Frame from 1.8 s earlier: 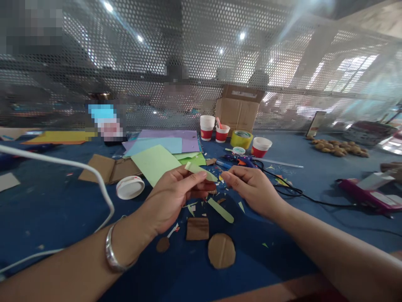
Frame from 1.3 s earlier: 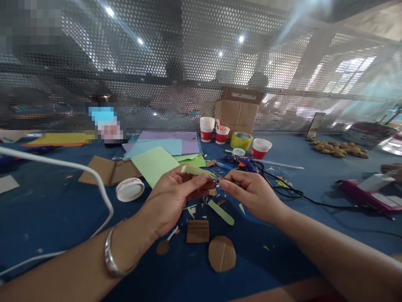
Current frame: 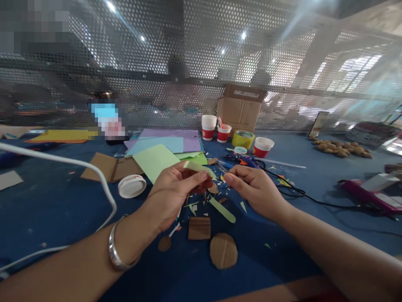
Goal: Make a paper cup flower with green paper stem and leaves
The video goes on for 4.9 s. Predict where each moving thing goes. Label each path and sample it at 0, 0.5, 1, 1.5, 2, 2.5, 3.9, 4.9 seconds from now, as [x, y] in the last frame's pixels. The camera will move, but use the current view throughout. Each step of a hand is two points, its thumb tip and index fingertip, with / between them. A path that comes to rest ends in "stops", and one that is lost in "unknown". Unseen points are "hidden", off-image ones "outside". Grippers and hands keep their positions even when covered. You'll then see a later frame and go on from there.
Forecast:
light green paper leaf strip: [200, 169] [207, 179] [208, 181] [199, 173] [201, 174] [202, 176] [205, 204] hidden
scissors with red and yellow handles: [225, 172] [235, 180] [236, 175] [231, 175] [228, 181] [226, 182] [229, 187] [272, 195]
left hand: [217, 171]/[210, 173] [227, 185]/[216, 183] [223, 187]/[219, 184] [218, 176]/[205, 169] [220, 180]/[205, 166] [219, 181]/[205, 169] [201, 197]/[209, 198] [210, 198]/[212, 199]
right hand: [221, 175]/[234, 189] [216, 188]/[226, 191] [221, 191]/[227, 190] [222, 179]/[228, 190] [217, 187]/[226, 196] [217, 187]/[225, 196] [227, 186]/[228, 187] [224, 202]/[223, 206]

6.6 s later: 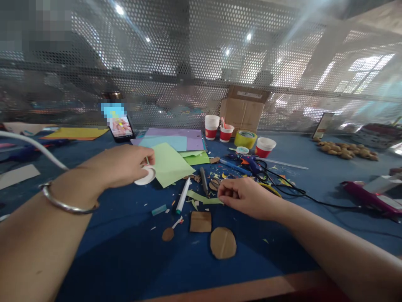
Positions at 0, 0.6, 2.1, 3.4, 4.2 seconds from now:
light green paper leaf strip: [213, 200] [224, 205] stops
white paper cup base: [145, 174] [212, 190] [198, 172] [210, 178] [214, 174]
white paper cup base: [144, 177] [214, 190] [207, 192] [219, 197] [219, 197]
small brown cardboard square: [200, 221] [200, 221] [202, 218] [212, 183] [216, 178]
left hand: [154, 171]/[151, 166] [219, 206]/[223, 179] [196, 173]/[206, 160] [213, 189]/[223, 170] [218, 189]/[223, 161]
right hand: [223, 200]/[222, 201] [221, 183]/[226, 194] [204, 225]/[207, 210] [218, 190]/[216, 176] [219, 185]/[223, 173]

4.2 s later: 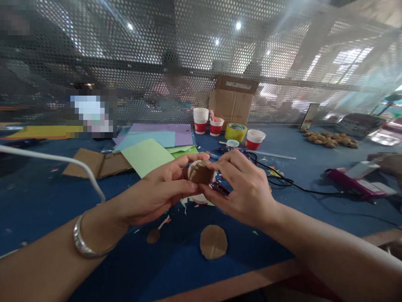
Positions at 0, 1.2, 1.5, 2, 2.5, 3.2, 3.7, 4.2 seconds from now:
scissors with red and yellow handles: [226, 190] [226, 190] [226, 190] [226, 190] [226, 190] [226, 190] [214, 182] [222, 171]
white paper cup base: [198, 170] [198, 166] [198, 167] [196, 173] [195, 179] [191, 207] [182, 211] [182, 211]
small brown cardboard square: [202, 174] [204, 170] [203, 172] [199, 175] [199, 178] [206, 178] [185, 162] [186, 165]
left hand: [202, 186]/[209, 156] [203, 174]/[207, 152] [207, 174]/[209, 152] [206, 176]/[208, 160] [209, 190]/[211, 168] [200, 209]/[203, 200] [195, 165]/[191, 168] [200, 165]/[196, 168]
right hand: [204, 182]/[208, 169] [209, 174]/[212, 168] [212, 170]/[213, 169] [211, 171]/[212, 176] [209, 177]/[202, 168] [209, 166]/[212, 170] [215, 190]/[220, 189] [216, 171]/[220, 175]

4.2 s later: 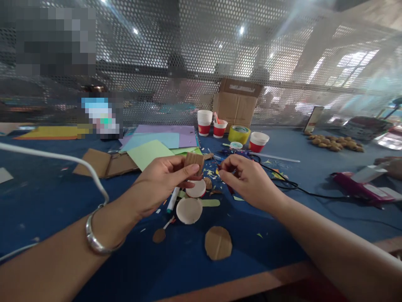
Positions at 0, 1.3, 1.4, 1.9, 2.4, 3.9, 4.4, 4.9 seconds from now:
scissors with red and yellow handles: [227, 172] [220, 171] [220, 171] [221, 166] [220, 175] [219, 171] [219, 172] [220, 175]
small brown cardboard square: [194, 166] [202, 176] [202, 176] [202, 171] [201, 175] [202, 180] [199, 173] [201, 179]
left hand: [206, 166]/[202, 169] [215, 181]/[215, 180] [215, 181]/[215, 182] [213, 173]/[211, 182] [212, 178]/[207, 189] [212, 175]/[206, 192] [213, 175]/[207, 176] [215, 180]/[209, 179]
right hand: [221, 173]/[225, 177] [213, 174]/[214, 176] [213, 177]/[215, 178] [218, 168]/[222, 179] [212, 177]/[219, 184] [217, 171]/[226, 187] [213, 178]/[221, 184] [213, 180]/[220, 187]

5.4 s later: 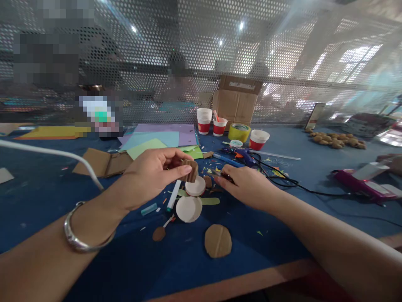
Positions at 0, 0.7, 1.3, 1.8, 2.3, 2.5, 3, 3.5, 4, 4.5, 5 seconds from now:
scissors with red and yellow handles: [225, 176] [248, 184] stops
white paper cup base: [188, 208] [188, 208] [187, 211] [193, 193] [201, 176] [200, 176] [202, 173] [202, 174] [198, 178] [182, 204] [173, 220]
small brown cardboard square: [189, 169] [202, 190] [201, 197] [202, 194] [206, 182] [207, 179] [210, 177] [209, 174] [209, 177] [207, 179] [203, 186]
left hand: [196, 168]/[193, 165] [214, 187]/[206, 172] [182, 204]/[170, 208] [195, 186]/[186, 191] [209, 178]/[201, 167] [211, 182]/[206, 164] [207, 178]/[207, 162] [209, 179]/[205, 164] [211, 186]/[212, 167] [181, 199]/[184, 191] [207, 183]/[203, 177]
right hand: [217, 177]/[226, 182] [200, 205]/[202, 180] [202, 210]/[198, 189] [202, 205]/[200, 184] [206, 195]/[204, 169] [207, 191]/[206, 166] [211, 189]/[208, 163] [209, 186]/[209, 168] [208, 190]/[210, 173] [203, 192]/[208, 176] [200, 198]/[201, 179]

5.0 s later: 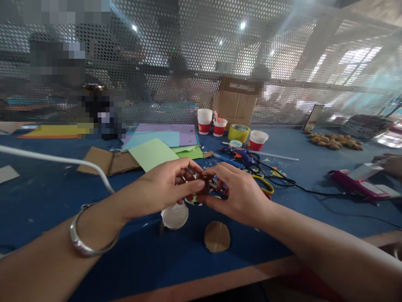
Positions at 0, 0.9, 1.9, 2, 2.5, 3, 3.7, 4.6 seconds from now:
white paper cup base: [175, 216] [169, 217] [176, 210] [177, 209] [179, 212] [179, 213] [181, 211] [171, 206]
small brown cardboard square: [203, 185] [185, 204] [179, 207] [178, 206] [180, 208] [179, 208] [181, 207] [178, 203]
left hand: [207, 181]/[203, 176] [183, 210]/[189, 180] [171, 227]/[184, 184] [170, 226]/[182, 190] [171, 222]/[176, 213] [176, 226]/[175, 220] [179, 226]/[182, 199] [179, 218]/[183, 189]
right hand: [200, 196]/[202, 178] [181, 220]/[187, 197] [181, 219]/[182, 200] [182, 216]/[184, 200] [184, 214]/[187, 205] [187, 209]/[192, 211] [189, 206]/[190, 205] [188, 203]/[190, 201]

